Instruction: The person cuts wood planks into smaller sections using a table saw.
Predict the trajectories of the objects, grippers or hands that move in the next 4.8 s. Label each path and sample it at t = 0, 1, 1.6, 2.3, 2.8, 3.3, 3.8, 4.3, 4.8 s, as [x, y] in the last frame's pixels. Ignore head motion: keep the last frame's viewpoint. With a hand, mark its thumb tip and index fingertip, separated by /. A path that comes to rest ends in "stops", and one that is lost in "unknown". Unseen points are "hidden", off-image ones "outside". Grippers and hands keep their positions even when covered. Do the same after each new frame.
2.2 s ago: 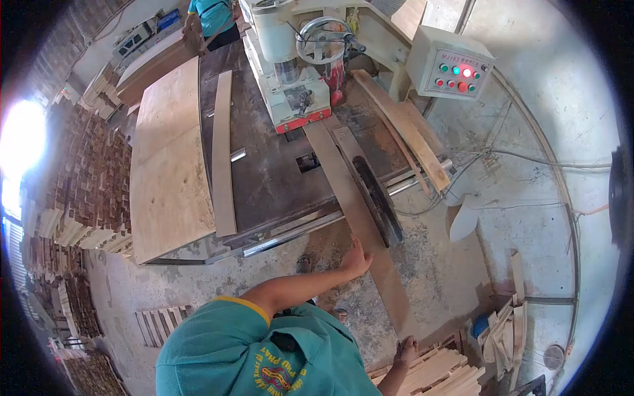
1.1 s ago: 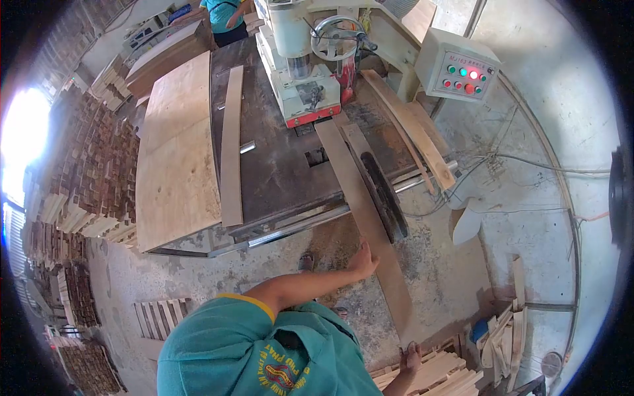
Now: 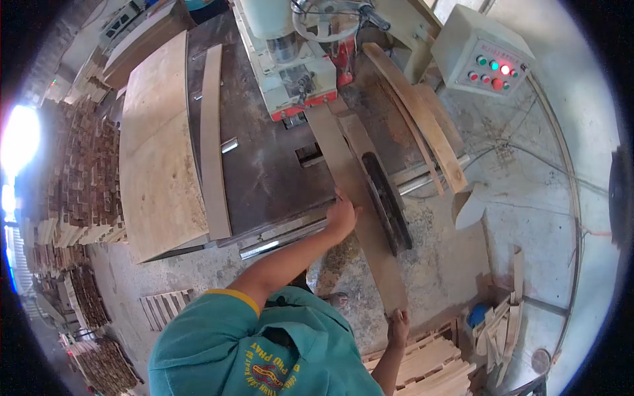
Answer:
long narrow brown board: [349, 183] [322, 168] [301, 175] [301, 175] hidden hidden hidden hidden hidden
long narrow brown board: [210, 142] [210, 142] [210, 141] [249, 194] [265, 201] [260, 215] [277, 223] [314, 250] [342, 278]
left hand: [359, 208]/[336, 188] [310, 172]/[299, 158] [229, 235]/[204, 222] [257, 279]/[270, 282] [302, 302]/[306, 298] [289, 309]/[297, 312] [301, 308]/[307, 312] [313, 299]/[303, 286] [359, 325]/[337, 301]
right hand: [398, 310]/[399, 304] [380, 264]/[369, 267] [370, 330]/[365, 329] [331, 310]/[329, 306] [320, 324]/[319, 316] [293, 337]/[293, 326] [310, 347]/[309, 332] [361, 360]/[358, 342] [406, 379]/[400, 362]

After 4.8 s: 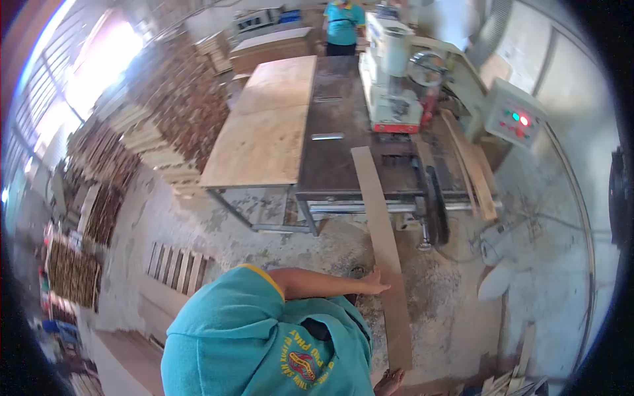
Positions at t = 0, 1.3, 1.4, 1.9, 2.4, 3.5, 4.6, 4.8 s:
long narrow brown board: [385, 252] [425, 209] [424, 202] [417, 176] [414, 159] [411, 150] hidden hidden
left hand: [392, 285]/[378, 264] [424, 247]/[412, 229] [424, 237]/[412, 220] [419, 208]/[407, 192] [415, 179]/[403, 165] [361, 223]/[355, 224] [258, 338]/[266, 344] [250, 353]/[259, 356]
right hand: [413, 375]/[407, 363] [424, 342]/[422, 341] [424, 334]/[422, 333] [422, 303]/[422, 302] [423, 266]/[420, 269] [417, 196]/[409, 204] [363, 290]/[361, 296] [332, 297]/[332, 304]

